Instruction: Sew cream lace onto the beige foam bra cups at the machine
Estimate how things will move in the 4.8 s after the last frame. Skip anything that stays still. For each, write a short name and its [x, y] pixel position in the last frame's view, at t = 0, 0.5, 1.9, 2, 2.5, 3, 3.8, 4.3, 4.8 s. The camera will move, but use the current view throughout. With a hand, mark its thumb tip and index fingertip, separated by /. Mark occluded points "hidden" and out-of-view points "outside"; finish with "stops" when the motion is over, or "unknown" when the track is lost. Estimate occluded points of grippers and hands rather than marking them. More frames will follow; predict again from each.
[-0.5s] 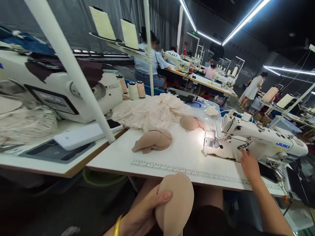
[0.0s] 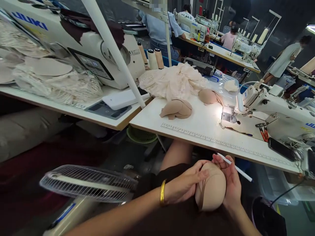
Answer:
stack of beige foam bra cups: [211, 187] [204, 190] [206, 174] [203, 172] [200, 172] stops
white marking pen: [235, 167] [229, 169] [229, 172] [236, 173] [237, 159] [238, 160] [235, 160] [233, 162] [233, 162]
left hand: [208, 171]/[214, 164] [200, 167]/[212, 167] [195, 166]/[205, 154] [192, 167]/[205, 153] [190, 176]/[201, 152] [189, 176]/[200, 152] [189, 179]/[200, 154] stops
right hand: [232, 163]/[224, 159] [230, 161]/[224, 158] [225, 170]/[227, 159] [232, 169]/[232, 160] [233, 154]/[227, 160] [234, 154]/[230, 164] [230, 157]/[226, 165] [228, 159]/[223, 164] [228, 160]/[222, 165]

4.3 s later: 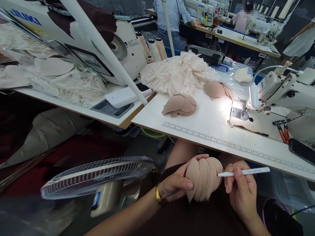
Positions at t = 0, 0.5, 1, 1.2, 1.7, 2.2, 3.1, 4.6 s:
white marking pen: [244, 172] [244, 173] [240, 174] [241, 172] [238, 172] [238, 171] [234, 178] [233, 176]
right hand: [238, 168]/[231, 173] [237, 170]/[230, 174] [231, 171]/[225, 175] [233, 169]/[226, 173] [229, 168]/[223, 173] [229, 168]/[223, 173] [224, 176]/[217, 180] [222, 174]/[215, 176]

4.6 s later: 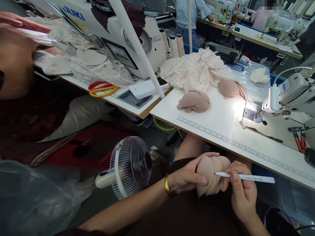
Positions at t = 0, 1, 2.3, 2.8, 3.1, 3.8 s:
stack of beige foam bra cups: [213, 175] [229, 152] hidden hidden [218, 170] [208, 162]
white marking pen: [245, 177] [255, 169] hidden hidden hidden hidden
left hand: [207, 185]/[217, 157] [206, 171]/[216, 127] unknown
right hand: [234, 173]/[226, 173] [229, 163]/[239, 147] unknown

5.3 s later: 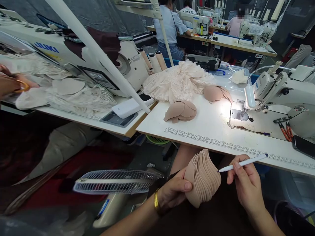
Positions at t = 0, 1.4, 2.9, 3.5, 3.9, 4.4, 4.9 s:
white marking pen: [243, 163] [239, 166] [236, 169] [231, 172] [232, 172] [233, 173] [232, 175]
left hand: [191, 189]/[211, 168] [193, 187]/[210, 164] [194, 185]/[210, 162] [196, 184]/[211, 164] [197, 183]/[210, 165] [197, 182]/[210, 164] [197, 179]/[210, 161]
right hand: [236, 162]/[232, 167] [232, 167]/[228, 173] [227, 172]/[223, 176] [223, 174]/[219, 177] [224, 174]/[220, 177] [223, 176]/[219, 178] [223, 178]/[219, 180]

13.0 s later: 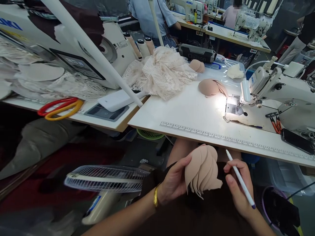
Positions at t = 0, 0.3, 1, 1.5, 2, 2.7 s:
stack of beige foam bra cups: [202, 170] [205, 174] [203, 177] [209, 181] [205, 175] [210, 176]
white marking pen: [240, 178] [241, 176] [224, 196] [232, 161] [241, 169] [237, 168]
left hand: [191, 156]/[205, 151] [191, 155]/[206, 157] [193, 154]/[208, 152] [202, 169]/[214, 159] [198, 156]/[207, 153] [203, 155]/[213, 154]
right hand: [226, 175]/[227, 164] [229, 176]/[228, 172] [210, 192]/[206, 195] [235, 157]/[226, 150] [229, 163]/[230, 156] [225, 162]/[225, 154]

